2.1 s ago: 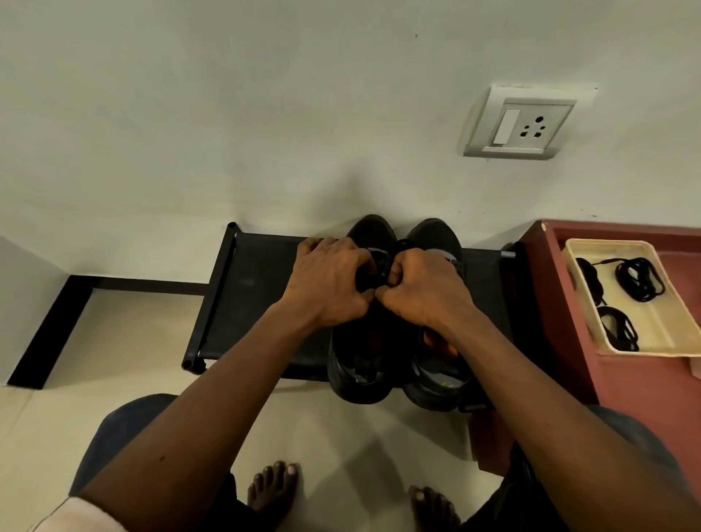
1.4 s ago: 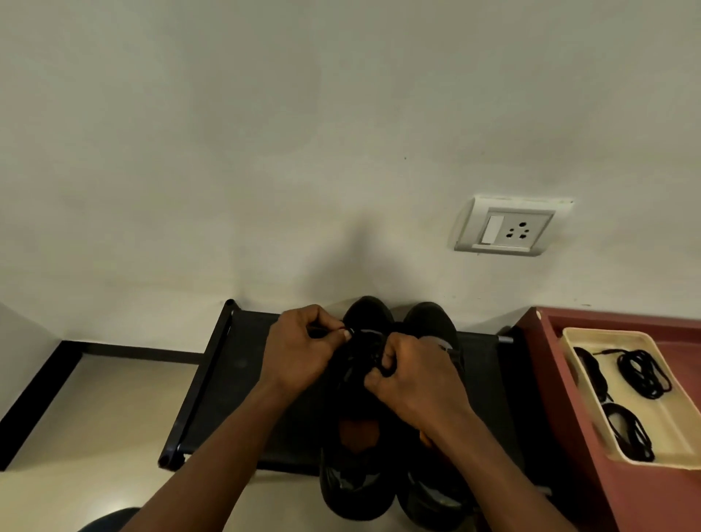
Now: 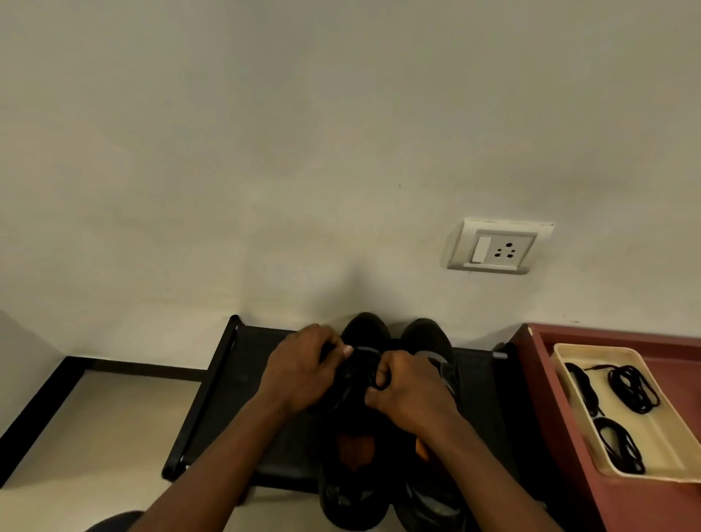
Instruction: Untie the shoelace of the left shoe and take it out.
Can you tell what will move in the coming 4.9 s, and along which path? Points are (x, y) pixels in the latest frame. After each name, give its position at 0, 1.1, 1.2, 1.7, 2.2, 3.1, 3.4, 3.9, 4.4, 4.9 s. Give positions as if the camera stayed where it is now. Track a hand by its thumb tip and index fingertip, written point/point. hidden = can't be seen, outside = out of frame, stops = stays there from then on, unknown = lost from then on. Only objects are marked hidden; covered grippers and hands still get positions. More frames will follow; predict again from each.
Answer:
black shoelace: (355, 364) (368, 373) (368, 374) (379, 375) (334, 363) (361, 379) (350, 376) (366, 371) (351, 375) (377, 367)
left hand: (347, 344)/(338, 352) (357, 375)/(357, 375) (355, 378)/(361, 372) (367, 380)/(367, 378) (290, 333)/(295, 336) (336, 404)/(336, 370) (351, 397)/(341, 376) (346, 397)/(336, 371) (351, 396)/(335, 372) (345, 402)/(333, 375)
right hand: (368, 392)/(379, 384) (370, 394)/(383, 382) (371, 394)/(381, 382) (375, 394)/(381, 380) (378, 395)/(387, 381) (385, 395)/(381, 358) (363, 382)/(363, 362) (393, 377)/(379, 359) (361, 375)/(365, 372) (424, 349)/(415, 348)

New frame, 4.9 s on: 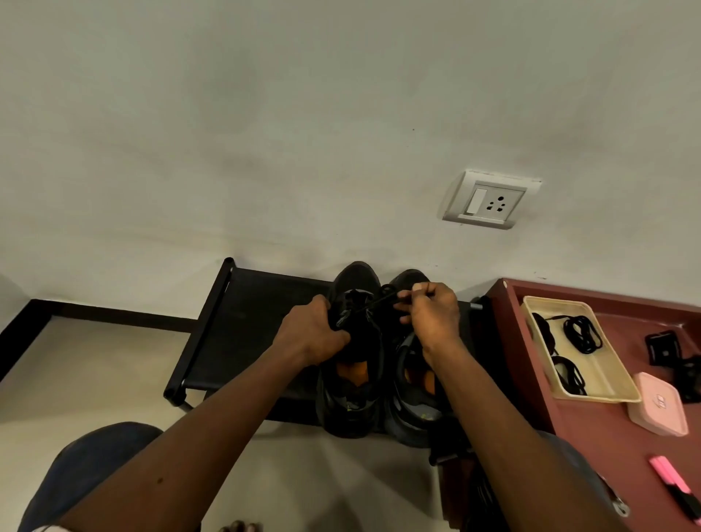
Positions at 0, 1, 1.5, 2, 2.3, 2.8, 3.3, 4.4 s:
black shoelace: (375, 303) (372, 304) (351, 306) (357, 307) (367, 308) (372, 302) (354, 308) (359, 306)
left hand: (344, 333)/(331, 310) (342, 332)/(333, 306) (349, 331)/(336, 298) (351, 325)/(340, 290) (348, 325)/(338, 289) (347, 329)/(339, 291) (353, 321)/(340, 291) (351, 328)/(339, 291)
right hand: (418, 288)/(410, 286) (407, 286)/(403, 287) (357, 314)/(360, 293) (365, 309)/(366, 313) (385, 299)/(382, 300) (395, 298)/(390, 282) (359, 310)/(361, 313) (362, 306)/(362, 298)

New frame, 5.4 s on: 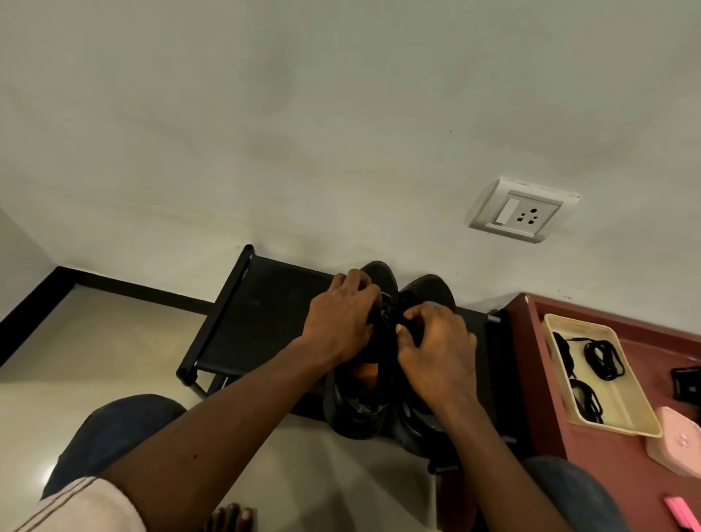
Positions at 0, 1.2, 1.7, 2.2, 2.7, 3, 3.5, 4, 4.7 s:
black shoelace: (388, 313) (370, 306) (386, 308) (364, 293) (382, 314) (385, 315) (364, 293) (355, 288) (386, 313)
left hand: (374, 321)/(376, 297) (355, 287)/(358, 276) (384, 310)/(381, 301) (338, 249)/(341, 256) (381, 319)/(378, 312) (381, 308)/(381, 313) (348, 247)/(353, 249) (326, 231)/(336, 237) (381, 310)/(376, 308)
right hand: (397, 326)/(405, 315) (389, 320)/(394, 318) (397, 322)/(397, 327) (392, 318)/(397, 321) (391, 319)/(396, 320) (394, 319)/(398, 326) (390, 320)/(395, 325) (391, 320)/(398, 328) (387, 320)/(394, 322)

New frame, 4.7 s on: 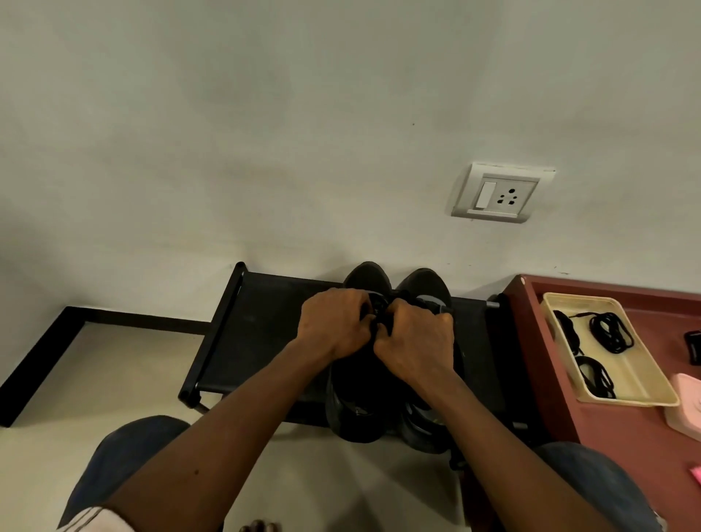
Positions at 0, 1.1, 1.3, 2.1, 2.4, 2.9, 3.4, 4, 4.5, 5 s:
black shoelace: (378, 313) (348, 306) (332, 305) (363, 309) (363, 309) (357, 305) (365, 303) (376, 299) (370, 295) (364, 302)
left hand: (373, 310)/(367, 309) (316, 252)/(324, 257) (311, 246)/(319, 254) (353, 322)/(351, 289) (354, 320)/(349, 297) (360, 322)/(351, 293) (356, 325)/(345, 293) (357, 325)/(343, 280) stops
right hand: (379, 319)/(386, 321) (386, 322)/(389, 331) (380, 321)/(385, 329) (384, 324)/(386, 289) (376, 321)/(376, 291) (367, 303)/(370, 295) (391, 301)/(370, 296) (387, 276)/(384, 276) (375, 282)/(373, 277) (376, 292)/(370, 295)

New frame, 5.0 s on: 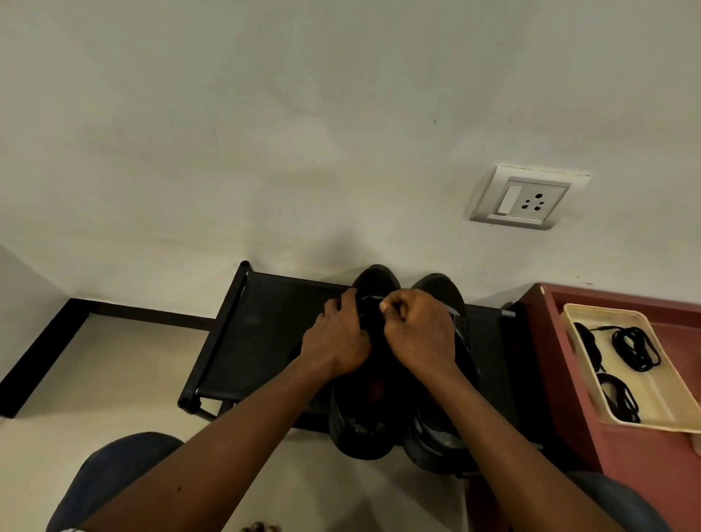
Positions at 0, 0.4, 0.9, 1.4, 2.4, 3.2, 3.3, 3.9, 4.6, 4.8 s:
black shoelace: (375, 310) (421, 301) (372, 311) (405, 297) (388, 313) (370, 309) (371, 309) (386, 311) (379, 306) (386, 313)
left hand: (366, 331)/(354, 287) (364, 335)/(353, 289) (369, 329)/(354, 288) (365, 333)/(353, 288) (380, 315)/(386, 295) (353, 289)/(357, 291) (356, 293)/(360, 294) (378, 303)/(379, 300) (368, 282)/(376, 290) (383, 317)/(382, 316)
right hand: (387, 300)/(381, 304) (494, 262)/(488, 258) (376, 316)/(374, 314) (445, 269)/(441, 267) (380, 323)/(389, 317) (392, 331)/(395, 313) (390, 331)/(395, 314) (390, 327)/(397, 310) stops

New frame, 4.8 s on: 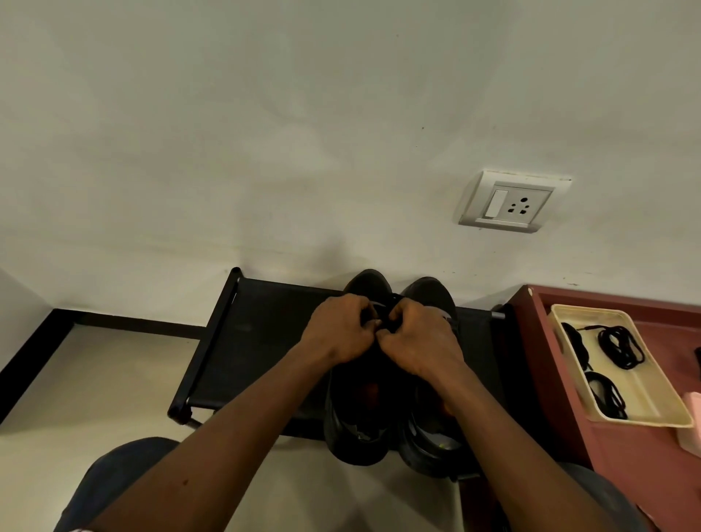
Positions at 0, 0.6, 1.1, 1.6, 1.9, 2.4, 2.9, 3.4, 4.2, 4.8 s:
black shoelace: (378, 316) (353, 303) (352, 306) (374, 311) (349, 294) (359, 311) stops
left hand: (375, 320)/(374, 319) (325, 259)/(332, 265) (336, 258)/(344, 268) (366, 299)/(367, 304) (320, 252)/(327, 257) (359, 270)/(359, 282) (356, 292)/(359, 301) (340, 302)/(328, 297) (357, 329)/(352, 304) (358, 331)/(354, 294)
right hand: (378, 328)/(389, 316) (378, 331)/(389, 318) (377, 330)/(388, 319) (382, 329)/(387, 316) (383, 329)/(389, 326) (382, 328)/(387, 327) (384, 330)/(390, 333) (373, 324)/(385, 309) (380, 322)/(379, 291) (368, 317)/(365, 301)

